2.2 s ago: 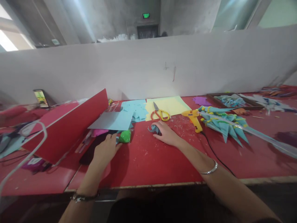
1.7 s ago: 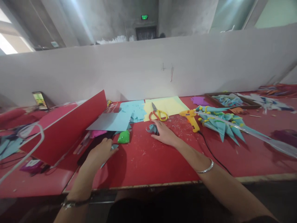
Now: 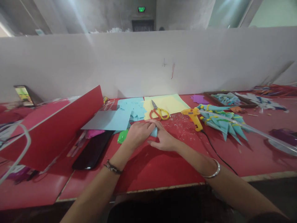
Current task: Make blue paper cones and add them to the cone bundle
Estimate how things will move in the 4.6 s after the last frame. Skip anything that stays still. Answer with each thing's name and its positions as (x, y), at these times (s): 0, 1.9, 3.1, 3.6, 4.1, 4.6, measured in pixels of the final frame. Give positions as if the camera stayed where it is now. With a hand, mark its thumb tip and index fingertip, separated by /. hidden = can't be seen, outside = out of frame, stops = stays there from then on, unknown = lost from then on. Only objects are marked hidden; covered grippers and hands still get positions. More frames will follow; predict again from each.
light blue paper cone: (153, 131) (140, 124) (136, 121) (137, 124) stops
yellow hot glue gun: (194, 116) (193, 116) (163, 112) (157, 117) stops
left hand: (149, 128)/(150, 129) (142, 125)/(141, 123) (141, 121)/(138, 124) (139, 123)/(140, 124) stops
right hand: (149, 142)/(143, 126) (195, 122)/(196, 123) (160, 124)/(165, 116) (156, 129)/(159, 118) (158, 129)/(160, 124) (159, 127)/(160, 124)

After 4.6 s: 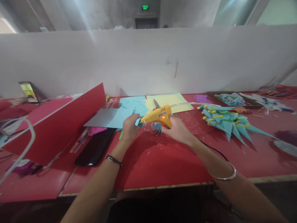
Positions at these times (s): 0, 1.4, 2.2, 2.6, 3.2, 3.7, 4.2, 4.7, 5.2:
light blue paper cone: (138, 123) (139, 121) (142, 120) (144, 122) (141, 121) (141, 117) stops
yellow hot glue gun: (159, 115) (161, 114) (164, 111) (164, 111) (162, 113) (163, 112) (163, 113) (163, 113) (165, 111)
left hand: (141, 122)/(141, 121) (141, 121)/(141, 121) (144, 123)/(141, 119) (147, 125)/(144, 121) (145, 122)/(141, 126) (140, 120)/(141, 118) (136, 119)/(138, 118) stops
right hand: (161, 126)/(162, 123) (168, 121)/(166, 111) (170, 119)/(169, 108) (167, 119)/(168, 107) (163, 123)/(165, 115) (161, 122)/(165, 116) (163, 125)/(162, 119) (167, 124)/(165, 120) (169, 120)/(168, 117)

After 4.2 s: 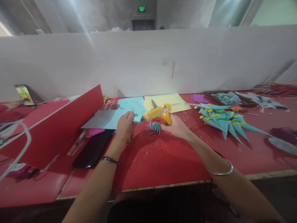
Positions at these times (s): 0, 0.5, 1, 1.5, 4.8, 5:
yellow hot glue gun: (160, 113) (160, 114) (162, 111) (160, 112) (195, 116) (195, 116)
right hand: (161, 125)/(160, 119) (165, 124)/(162, 120) (167, 120)/(165, 117) (165, 119)/(165, 110) (199, 124)/(208, 125) (202, 125)/(213, 128)

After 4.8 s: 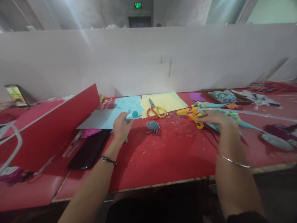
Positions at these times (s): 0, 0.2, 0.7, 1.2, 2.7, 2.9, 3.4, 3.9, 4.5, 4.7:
light blue paper cone: (132, 116) (132, 116) (135, 118) (135, 118) (144, 133) stops
curled blue paper fringe: (153, 126) (153, 126) (153, 126) (153, 127) (158, 116) (154, 120) (146, 128) (148, 127) (145, 127) (145, 127)
left hand: (130, 119)/(130, 121) (131, 119)/(131, 121) (135, 121)/(135, 122) (136, 121)/(136, 122) (143, 135)/(147, 124) (151, 132)/(146, 109) (155, 136)/(155, 120) (154, 133)/(155, 128) (151, 127)/(153, 125) (145, 120)/(148, 128)
right hand: (196, 122)/(205, 124) (199, 124)/(209, 126) (160, 121)/(158, 121) (154, 125)/(151, 125) (164, 112)/(162, 114) (159, 115)/(157, 118) (151, 124)/(149, 126) (152, 122)/(152, 126) (152, 125)/(147, 118) (147, 137)/(143, 118)

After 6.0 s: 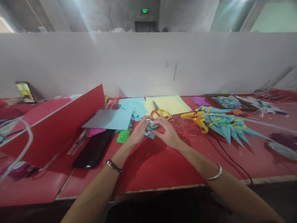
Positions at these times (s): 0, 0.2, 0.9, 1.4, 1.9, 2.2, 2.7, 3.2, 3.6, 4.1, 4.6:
left hand: (149, 120)/(153, 121) (150, 119)/(154, 122) (151, 121)/(151, 123) (151, 120)/(153, 124) (151, 119)/(154, 127) (151, 119)/(155, 130) (153, 120)/(153, 130) (151, 120)/(153, 130) (148, 118)/(149, 129) (149, 121)/(153, 125) (150, 121)/(153, 125)
right hand: (152, 131)/(152, 128) (152, 132)/(152, 132) (151, 133)/(151, 129) (152, 131)/(150, 122) (151, 133)/(150, 124) (151, 132)/(151, 125) (150, 135)/(150, 127) (151, 132)/(151, 128) (148, 137)/(147, 126) (152, 133)/(146, 128) (151, 133)/(149, 128)

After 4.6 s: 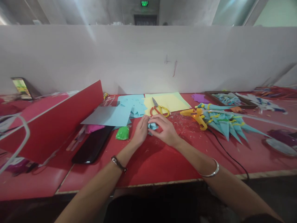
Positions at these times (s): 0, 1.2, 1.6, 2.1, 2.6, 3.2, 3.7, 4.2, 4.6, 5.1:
light blue paper cone: (149, 132) (149, 132) (148, 130) (148, 123) stops
curled blue paper fringe: (153, 126) (159, 121) (161, 119) (160, 119) (158, 121) (157, 123) (156, 124) (155, 124) stops
left hand: (149, 117)/(152, 122) (151, 123)/(151, 122) (151, 134)/(152, 132) (150, 127)/(151, 123) (149, 127)/(150, 118) (150, 127)/(150, 118) (152, 127)/(152, 125) (150, 127)/(151, 123) stops
right hand: (150, 130)/(148, 125) (154, 124)/(153, 121) (157, 121)/(157, 118) (157, 119)/(158, 117) (155, 122)/(156, 119) (153, 124)/(154, 122) (153, 126)/(152, 126) (152, 127)/(150, 124) (153, 126)/(150, 121) (150, 126)/(148, 113)

